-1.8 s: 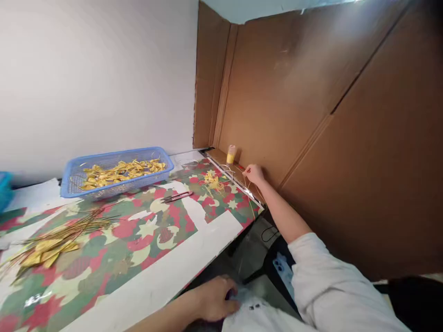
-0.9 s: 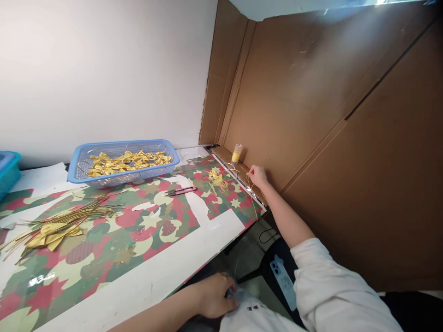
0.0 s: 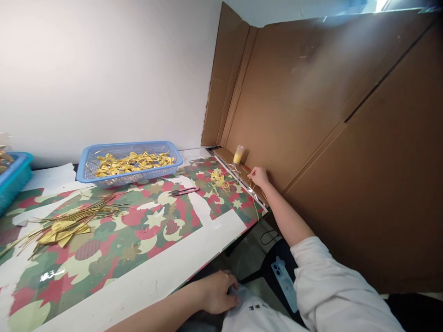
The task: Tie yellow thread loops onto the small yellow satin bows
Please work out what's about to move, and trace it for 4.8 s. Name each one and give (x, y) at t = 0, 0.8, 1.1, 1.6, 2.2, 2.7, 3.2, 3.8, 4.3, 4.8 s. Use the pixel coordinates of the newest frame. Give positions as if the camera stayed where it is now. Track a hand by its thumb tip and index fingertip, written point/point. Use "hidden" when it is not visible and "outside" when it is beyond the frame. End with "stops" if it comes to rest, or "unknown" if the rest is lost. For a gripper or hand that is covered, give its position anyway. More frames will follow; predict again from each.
loose strand of yellow thread: (254, 200) (255, 201) (255, 202) (255, 202) (256, 201) (256, 201) (259, 208) (298, 215) (270, 244) hidden

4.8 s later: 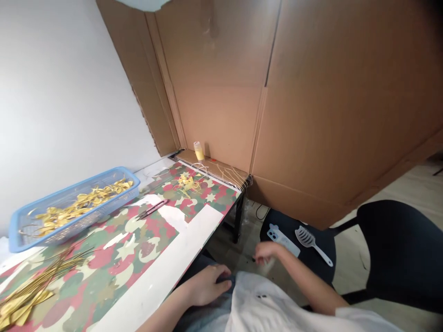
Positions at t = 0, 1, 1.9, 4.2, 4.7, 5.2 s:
left hand: (231, 284)/(233, 279) (230, 255)/(235, 243) (287, 288)/(299, 251) (61, 189)/(70, 195) outside outside

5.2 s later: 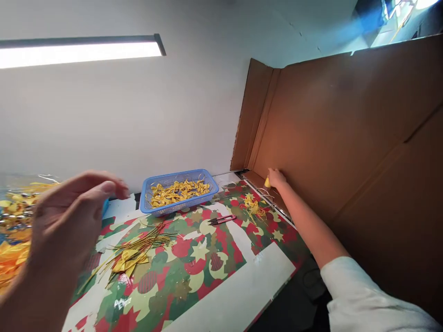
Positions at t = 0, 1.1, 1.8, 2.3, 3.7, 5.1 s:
yellow thread spool on clear plastic tube: (269, 180) (181, 191) (181, 185) (181, 184) (182, 195) (201, 171)
left hand: (108, 183)/(118, 189) (176, 186)/(175, 193) (180, 202)/(176, 188) (177, 198)/(172, 193) (177, 198)/(175, 201) (144, 188)/(130, 202)
right hand: (263, 172)/(266, 169) (189, 198)/(192, 184) (194, 185)/(199, 178) (196, 189)/(202, 180) (197, 198)/(196, 196) (211, 166)/(215, 172)

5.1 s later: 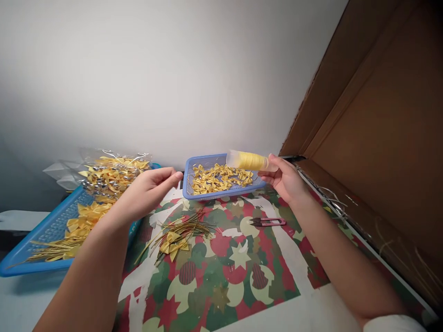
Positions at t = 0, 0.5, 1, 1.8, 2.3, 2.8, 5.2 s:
yellow thread spool on clear plastic tube: (252, 161) (253, 167) (251, 167) (257, 159) (253, 165) (247, 171) (266, 171)
right hand: (266, 155)/(268, 162) (269, 153)/(271, 163) (269, 153)/(270, 164) (275, 147)/(274, 163) (271, 151)/(274, 165) (267, 155)/(271, 169) (284, 148)/(286, 162)

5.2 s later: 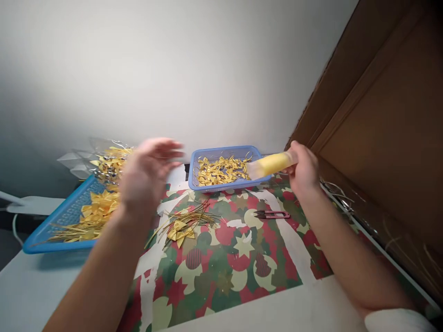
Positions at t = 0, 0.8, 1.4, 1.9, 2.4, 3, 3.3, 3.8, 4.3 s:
yellow thread spool on clear plastic tube: (273, 163) (267, 162) (298, 147) (241, 177) (225, 163) (215, 154) (216, 151) (234, 163) (210, 156)
pink thread snips with black blades: (272, 214) (272, 214) (272, 214) (272, 214) (272, 214) (266, 215) (246, 192) (236, 189) (242, 188)
left hand: (157, 145)/(171, 146) (184, 160)/(160, 175) unknown
right hand: (292, 140)/(294, 154) (285, 140)/(289, 156) (320, 129)/(317, 144) (270, 157)/(273, 167) (263, 164)/(266, 175) (277, 220)/(273, 213) (239, 199)/(245, 197) (218, 194)/(216, 192) (228, 195)/(233, 202)

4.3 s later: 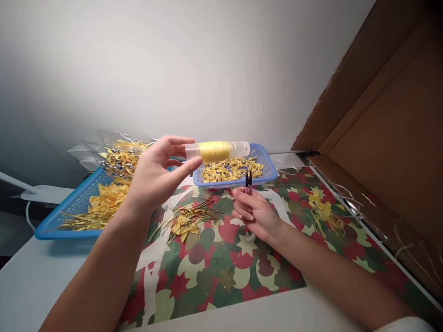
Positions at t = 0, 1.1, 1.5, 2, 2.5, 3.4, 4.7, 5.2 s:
yellow thread spool on clear plastic tube: (217, 151) (185, 135) (214, 153) (223, 159) (242, 168) (247, 181) (241, 170) (243, 176)
pink thread snips with black blades: (248, 185) (250, 177) (251, 175) (276, 181) (296, 178) (301, 207) (323, 172) (315, 173)
left hand: (204, 159)/(195, 146) (160, 128)/(167, 140) (193, 144)/(194, 159) (204, 151)/(206, 160) (222, 168)/(221, 158) (222, 198)/(228, 181) (223, 182)/(216, 169) (231, 185)/(221, 175)

